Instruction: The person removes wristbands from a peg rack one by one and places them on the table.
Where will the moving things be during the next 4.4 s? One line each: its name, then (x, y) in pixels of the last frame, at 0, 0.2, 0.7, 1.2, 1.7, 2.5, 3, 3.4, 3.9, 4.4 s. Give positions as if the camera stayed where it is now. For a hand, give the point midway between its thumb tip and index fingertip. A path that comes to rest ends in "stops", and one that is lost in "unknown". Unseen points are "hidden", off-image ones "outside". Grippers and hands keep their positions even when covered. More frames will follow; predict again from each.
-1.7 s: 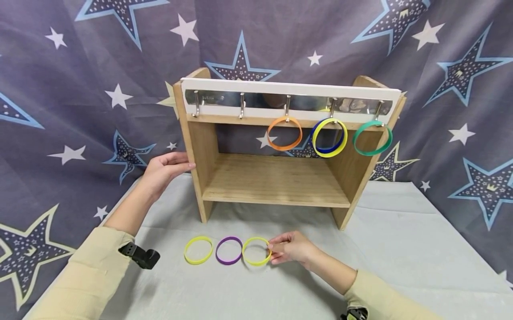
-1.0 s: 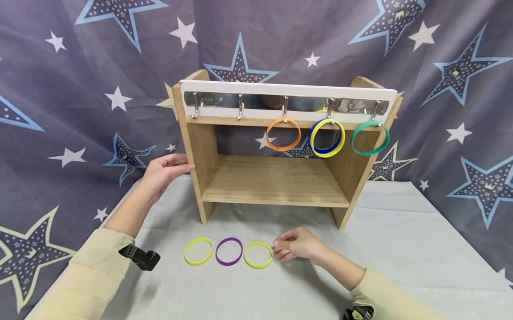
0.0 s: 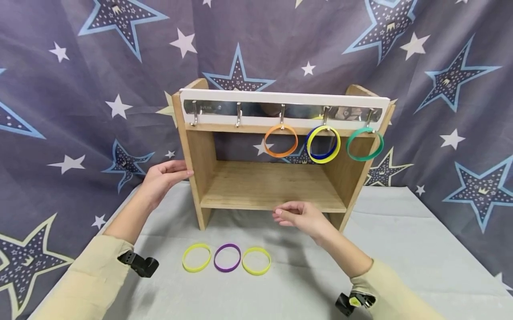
orange wristband: (281, 141) (281, 141) (281, 141) (281, 141) (280, 142) (283, 142) (281, 158) (282, 174) (286, 191) (289, 204)
right hand: (270, 211) (270, 202) (272, 181) (280, 161) (278, 152) (280, 149) (280, 165) (283, 178) (287, 191) (290, 204)

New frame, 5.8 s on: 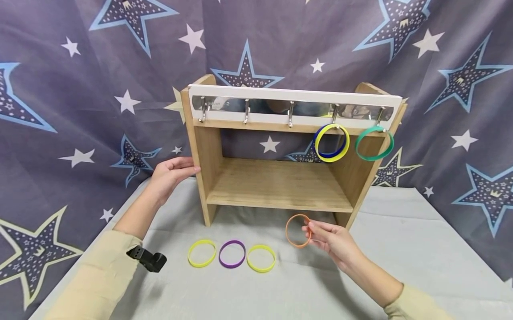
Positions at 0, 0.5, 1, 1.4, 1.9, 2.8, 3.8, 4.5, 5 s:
orange wristband: (299, 231) (296, 241) (292, 254) (289, 260) stops
right hand: (300, 223) (295, 234) (292, 247) (291, 252) (293, 249) (309, 196) (335, 155) stops

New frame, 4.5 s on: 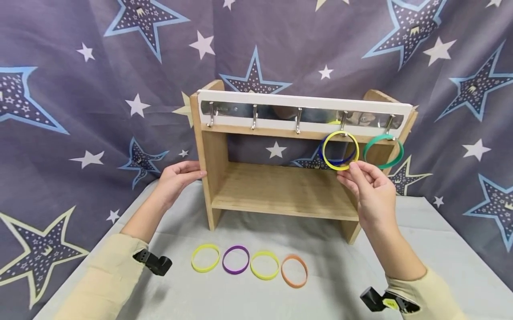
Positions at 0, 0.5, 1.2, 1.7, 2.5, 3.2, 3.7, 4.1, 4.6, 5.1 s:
yellow wristband: (341, 150) (343, 151) (341, 150) (343, 150) (343, 162) (336, 184) (332, 196) (326, 206) (321, 221) (320, 240)
right hand: (343, 163) (345, 161) (346, 159) (348, 159) (351, 167) (345, 186) (340, 195) (334, 202) (324, 212) (320, 227)

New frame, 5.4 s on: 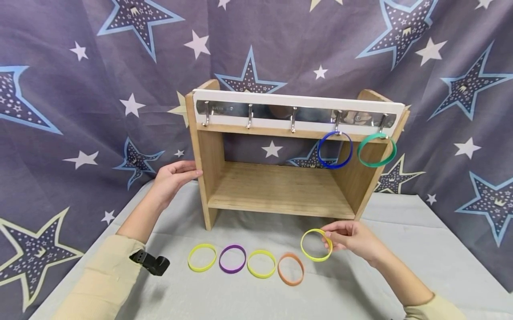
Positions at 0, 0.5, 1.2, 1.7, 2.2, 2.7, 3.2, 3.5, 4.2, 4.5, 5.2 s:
yellow wristband: (317, 245) (320, 259) (320, 269) stops
right hand: (318, 234) (319, 250) (321, 259) (322, 259) (326, 255) (327, 233) (326, 209) (325, 196) (332, 174) (335, 168) (334, 163)

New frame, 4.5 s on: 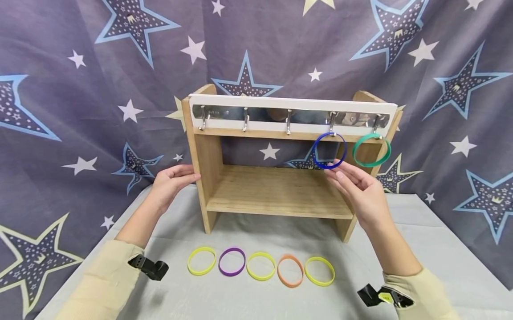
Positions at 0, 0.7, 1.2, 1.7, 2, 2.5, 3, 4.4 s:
blue wristband: (329, 151) (330, 150) (327, 149) (329, 148) (331, 151) (330, 160) (327, 167) (330, 184)
right hand: (330, 169) (329, 163) (331, 160) (333, 159) (335, 163) (337, 168) (336, 172) (338, 186)

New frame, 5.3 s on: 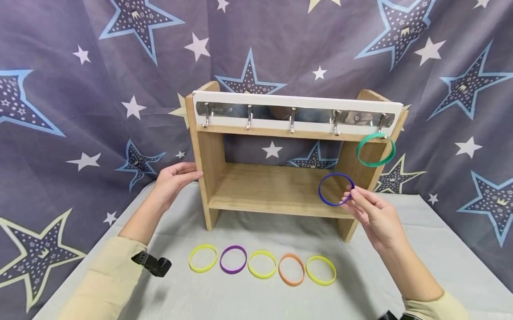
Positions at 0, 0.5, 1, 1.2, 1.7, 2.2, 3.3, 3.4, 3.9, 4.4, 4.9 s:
blue wristband: (337, 189) (336, 194) (339, 206) (340, 211) (347, 215) (353, 219) (348, 241) (348, 243) (348, 259) (350, 266) (351, 271)
right hand: (345, 191) (344, 196) (345, 205) (346, 208) (353, 212) (357, 215) (352, 232) (351, 234) (348, 247) (353, 257) (355, 261)

